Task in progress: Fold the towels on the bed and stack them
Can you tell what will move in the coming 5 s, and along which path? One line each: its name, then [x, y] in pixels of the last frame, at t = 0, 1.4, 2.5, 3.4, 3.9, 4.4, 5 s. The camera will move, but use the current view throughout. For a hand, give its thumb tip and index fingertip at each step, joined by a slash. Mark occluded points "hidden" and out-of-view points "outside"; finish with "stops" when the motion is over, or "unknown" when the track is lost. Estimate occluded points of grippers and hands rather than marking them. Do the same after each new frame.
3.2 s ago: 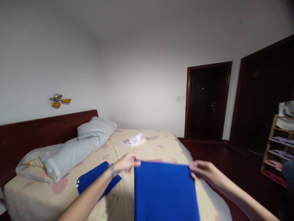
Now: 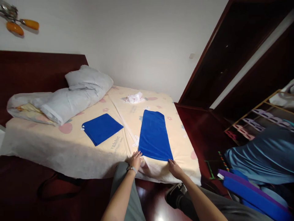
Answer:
left hand: [142, 158]/[143, 154] [140, 158]/[142, 155] [140, 150]/[141, 146] [139, 152]/[140, 148] [141, 152]/[143, 152] [141, 150]/[142, 151] [141, 147]/[141, 147]
right hand: [171, 169]/[168, 160] [172, 168]/[166, 160] [170, 168]/[165, 160] [170, 167]/[166, 159] [172, 162]/[168, 159] [173, 157]/[171, 157] [171, 153]/[169, 153]

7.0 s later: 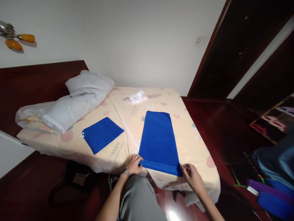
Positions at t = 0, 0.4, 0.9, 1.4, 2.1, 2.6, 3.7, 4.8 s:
left hand: [140, 164]/[143, 161] [138, 164]/[142, 161] [140, 156]/[140, 154] [140, 153]/[140, 153] [140, 157]/[139, 156] [139, 156]/[138, 156] [141, 164]/[145, 158] [141, 152]/[141, 154]
right hand: [181, 168]/[182, 168] [181, 173]/[177, 168] [178, 167]/[177, 165] [180, 161]/[178, 160] [179, 163]/[178, 160] [178, 163]/[178, 160] [178, 171]/[175, 164] [180, 160]/[178, 161]

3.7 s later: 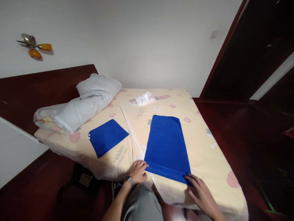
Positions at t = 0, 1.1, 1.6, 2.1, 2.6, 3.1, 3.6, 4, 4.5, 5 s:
blue towel: [167, 147] [166, 149] [166, 150] [167, 151] [168, 149] [167, 144] [167, 149] [167, 148] [167, 150] [168, 156]
left hand: [145, 174]/[150, 168] [146, 160]/[146, 162] [146, 164]/[144, 167] [146, 165]/[146, 166] [148, 172]/[151, 165] [147, 157]/[147, 159] stops
right hand: [189, 188]/[186, 178] [192, 174]/[190, 174] [190, 176]/[190, 173] [188, 184]/[186, 176] [190, 175]/[188, 171] [189, 170]/[189, 169] [191, 169]/[190, 170] [190, 167]/[189, 171] [193, 170]/[194, 171] [192, 191]/[188, 180]

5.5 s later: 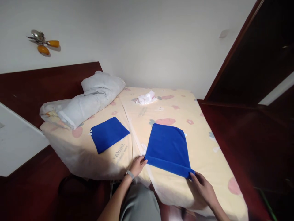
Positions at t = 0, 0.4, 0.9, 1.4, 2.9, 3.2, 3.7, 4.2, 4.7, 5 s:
blue towel: [168, 149] [168, 148] [166, 153] [167, 157] [168, 157] [168, 154] [167, 149] [168, 150] [167, 156] [167, 159]
left hand: [147, 160]/[146, 161] [148, 155]/[145, 158] [146, 161]/[144, 159] [143, 173]/[150, 166] [148, 170]/[151, 165] [147, 163]/[149, 157] [150, 150]/[148, 154] [152, 150]/[149, 152] [146, 157]/[145, 155] [148, 167]/[150, 161]
right hand: [192, 174]/[191, 173] [191, 168]/[191, 169] [189, 172]/[193, 177] [192, 192]/[188, 179] [192, 185]/[189, 175] [191, 177]/[190, 170] [193, 162]/[192, 163] [191, 160]/[188, 162] [192, 167]/[190, 165] [191, 179]/[190, 170]

